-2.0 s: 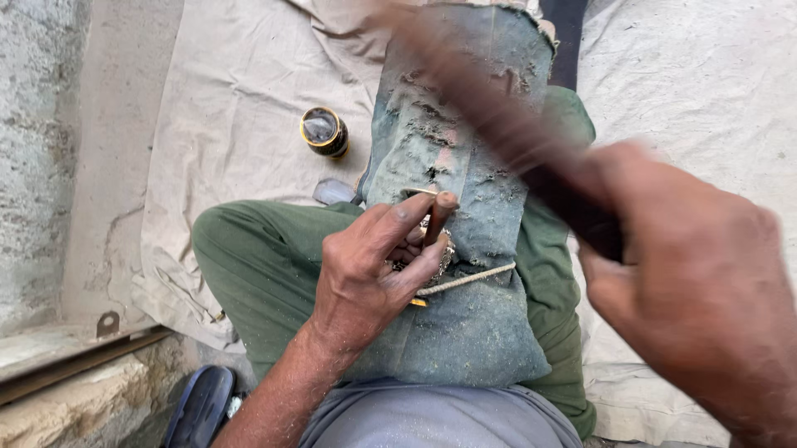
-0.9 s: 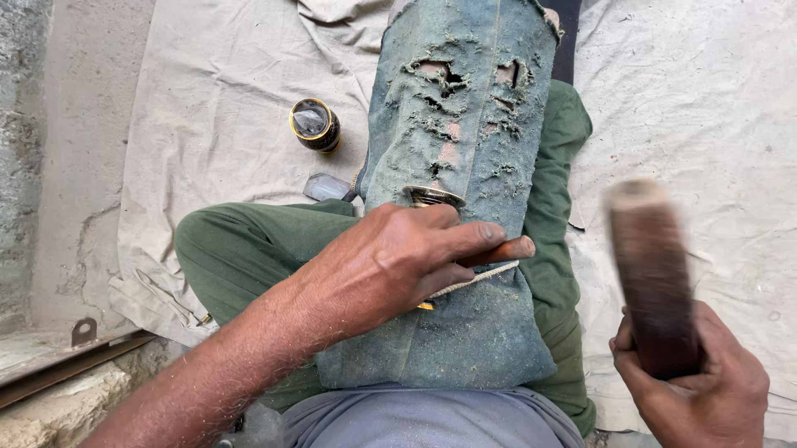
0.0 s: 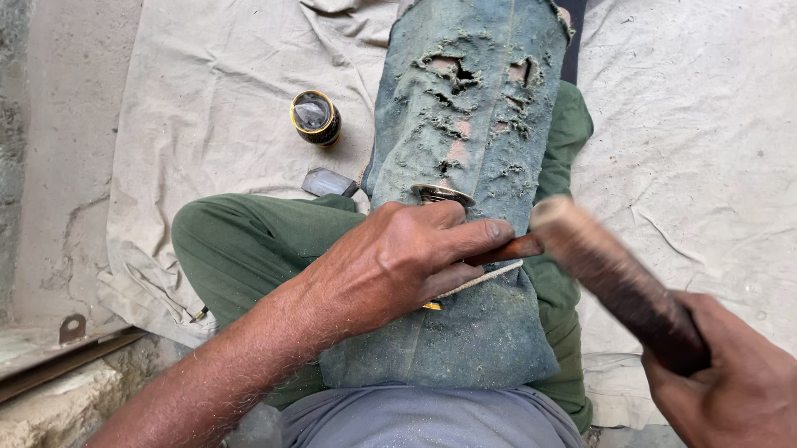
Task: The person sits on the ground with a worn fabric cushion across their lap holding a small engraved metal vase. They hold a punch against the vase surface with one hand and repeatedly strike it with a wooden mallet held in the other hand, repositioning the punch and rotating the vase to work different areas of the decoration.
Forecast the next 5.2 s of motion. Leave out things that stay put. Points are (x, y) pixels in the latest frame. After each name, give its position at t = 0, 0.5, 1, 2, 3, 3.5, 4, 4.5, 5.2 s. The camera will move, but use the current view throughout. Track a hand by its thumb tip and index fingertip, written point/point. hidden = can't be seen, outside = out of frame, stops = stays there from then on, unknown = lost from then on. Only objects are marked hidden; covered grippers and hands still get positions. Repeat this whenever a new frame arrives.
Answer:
wooden mallet: (623, 286) (655, 291) (744, 294) (680, 300) (733, 328) (695, 330) (700, 194) (758, 306) (704, 196)
metal engraving punch: (508, 250) (511, 253) (517, 256) (517, 260) (516, 258) (494, 226) (467, 220) (479, 223) (430, 207)
left hand: (482, 282)/(523, 234) (500, 272)/(542, 239) (495, 279)/(525, 238) (495, 284)/(530, 240) (493, 283)/(528, 245) (485, 260)/(513, 210) (470, 249)/(476, 203) (472, 259)/(478, 204) (453, 240)/(433, 199)
right hand: (639, 332)/(660, 306) (649, 348)/(672, 312) (645, 343)/(672, 323) (656, 345)/(673, 312) (634, 343)/(661, 317) (596, 350)/(628, 320) (641, 303)/(680, 231) (672, 298)/(680, 238) (603, 310)/(637, 261)

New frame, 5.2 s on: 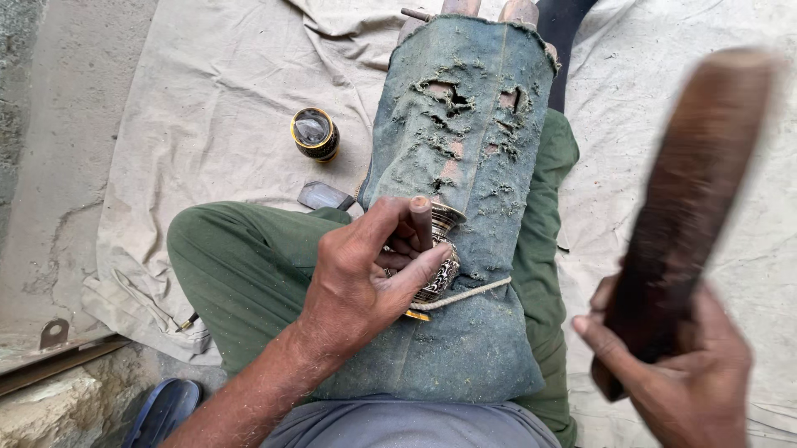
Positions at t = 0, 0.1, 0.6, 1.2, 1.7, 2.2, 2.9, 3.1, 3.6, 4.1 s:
wooden mallet: (679, 224) (687, 200) (631, 135) (618, 218) (574, 259) (578, 277) (670, 200) (607, 178) (624, 101) (638, 110)
metal engraving punch: (422, 225) (417, 222) (442, 227) (388, 242) (378, 237) (390, 230) (458, 237) (450, 225) (456, 232) (465, 233)
left hand: (443, 257)/(425, 217) (442, 254)/(421, 210) (449, 259)/(438, 212) (417, 260)/(400, 216) (386, 262)/(384, 212) (401, 262)/(399, 207) (471, 260)/(450, 207) (469, 261)/(443, 205) (471, 269)/(454, 212) (471, 266)/(461, 208)
right hand: (585, 331)/(618, 284) (618, 319)/(653, 259) (650, 263)/(647, 198) (553, 315)/(562, 281) (490, 347)/(506, 301) (506, 357)/(522, 316) (718, 292)/(739, 228) (721, 254)/(714, 178) (684, 236)/(685, 186) (682, 248)/(683, 191)

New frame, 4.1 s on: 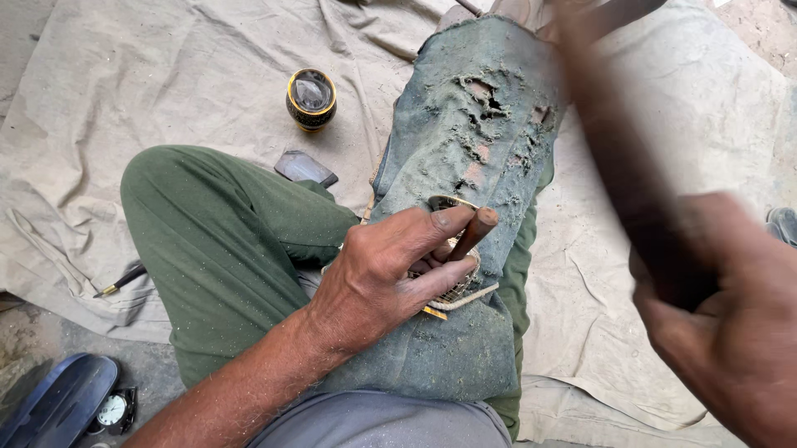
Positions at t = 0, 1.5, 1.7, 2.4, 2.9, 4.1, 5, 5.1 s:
wooden mallet: (629, 156) (748, 153) (745, 145) (592, 209) (624, 339) (660, 370) (644, 356) (591, 347)
metal engraving punch: (471, 236) (452, 218) (455, 218) (450, 219) (511, 275) stops
left hand: (470, 269)/(473, 212) (466, 261)/(458, 194) (462, 266)/(460, 198) (463, 257)/(461, 190) (481, 301)/(537, 258) (482, 304)/(535, 272) stops
right hand: (640, 279)/(650, 232) (734, 244)/(694, 222) (717, 241)/(692, 216) (632, 289)/(646, 214) (538, 379)/(567, 362) (556, 384)/(579, 382) (546, 394)/(569, 384) (543, 398)/(566, 388)

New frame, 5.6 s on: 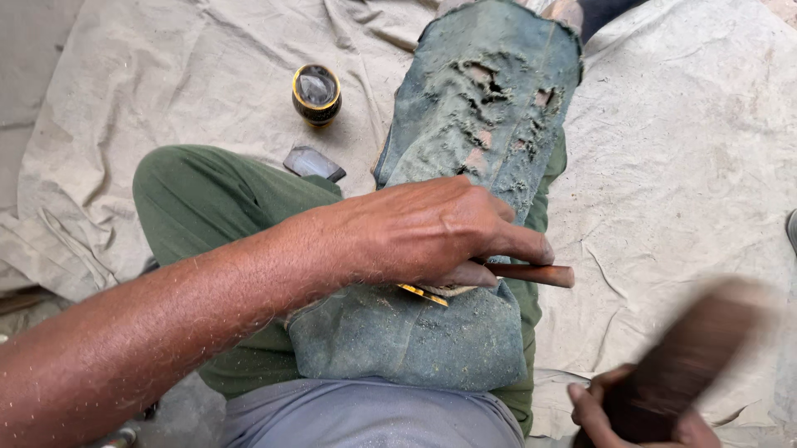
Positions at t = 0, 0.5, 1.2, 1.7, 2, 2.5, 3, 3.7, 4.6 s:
wooden mallet: (679, 363) (701, 375) (616, 367) (596, 341) (633, 330) (616, 318) (552, 322) (613, 337) (588, 336)
metal engraving punch: (528, 274) (530, 278) (529, 284) (522, 267) (508, 257) (500, 258) (497, 263) (496, 270) (501, 262)
left hand: (491, 294)/(551, 259) (494, 303)/(563, 261) (487, 299)/(554, 274) (499, 286)/(510, 256) (500, 281)/(525, 251) (482, 275)/(526, 245) (479, 282)/(511, 247) (477, 288)/(512, 253) (487, 276)/(518, 250)
right hand: (573, 392)/(601, 394) (580, 404)/(608, 395) (574, 408)/(605, 405) (532, 393)/(551, 369) (566, 379)/(589, 358) (543, 368)/(569, 348) (541, 377)/(559, 355) (530, 384)/(556, 363) (531, 391)/(556, 372)

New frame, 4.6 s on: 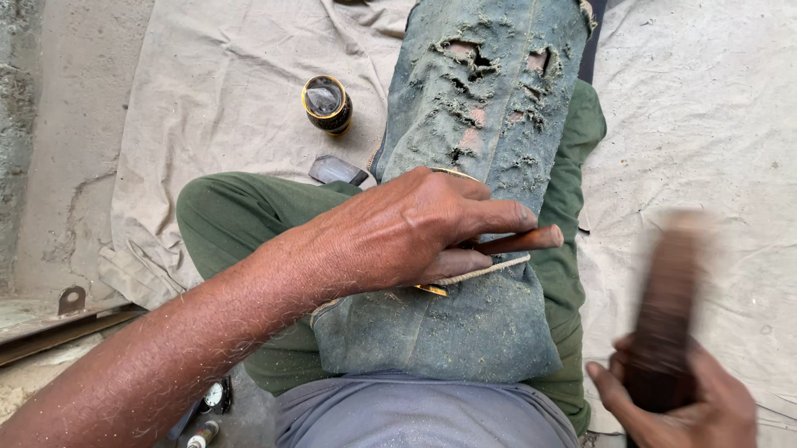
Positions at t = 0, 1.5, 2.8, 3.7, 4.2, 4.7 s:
wooden mallet: (666, 317) (737, 357) (550, 253) (550, 253) (550, 253) (559, 290)
metal engraving punch: (518, 243) (524, 250) (394, 220) (402, 205) (396, 212) (304, 233)
engraved metal vase: (433, 286) (433, 286) (445, 232) (447, 241) (445, 244) (446, 237)
left hand: (505, 259)/(535, 228) (488, 277)/(540, 236) (415, 249)/(402, 205) (415, 239)/(410, 200) (404, 242)/(401, 204) (326, 256)/(314, 220)
right hand: (599, 382)/(628, 361) (614, 378)/(652, 352) (543, 320)/(555, 305) (505, 291)/(509, 246) (512, 291)/(522, 245) (531, 359)/(550, 291)

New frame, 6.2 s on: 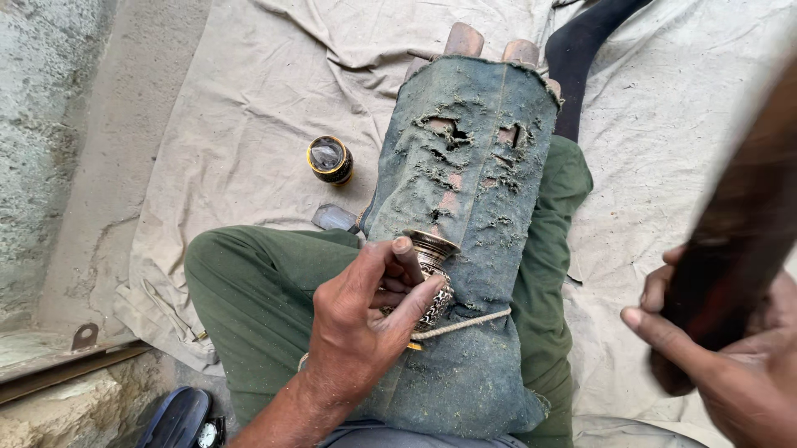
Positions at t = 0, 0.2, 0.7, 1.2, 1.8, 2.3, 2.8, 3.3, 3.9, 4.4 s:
wooden mallet: (735, 230) (601, 230) (553, 216) (578, 163) (631, 142) (631, 144) (531, 235) (656, 158) (637, 167) (523, 223)
metal engraving punch: (408, 263) (427, 279) (438, 256) (432, 252) (424, 246) (415, 251) (410, 251) (417, 250) (427, 253) (426, 255)
left hand: (437, 287)/(413, 250) (443, 288)/(427, 255) (444, 286)/(436, 239) (441, 279)/(431, 234) (435, 275)/(423, 223) (431, 271)/(413, 231) (426, 271)/(410, 227) (431, 270)/(416, 231) (437, 271)/(425, 235) (437, 272)/(427, 238)
right hand: (635, 319)/(664, 267) (671, 294)/(677, 246) (633, 275)/(624, 211) (634, 277)/(632, 226) (615, 262)/(637, 224) (598, 274)/(617, 237) (609, 287)/(599, 226) (599, 273)/(618, 227) (596, 264)/(620, 218) (617, 288)/(610, 238)

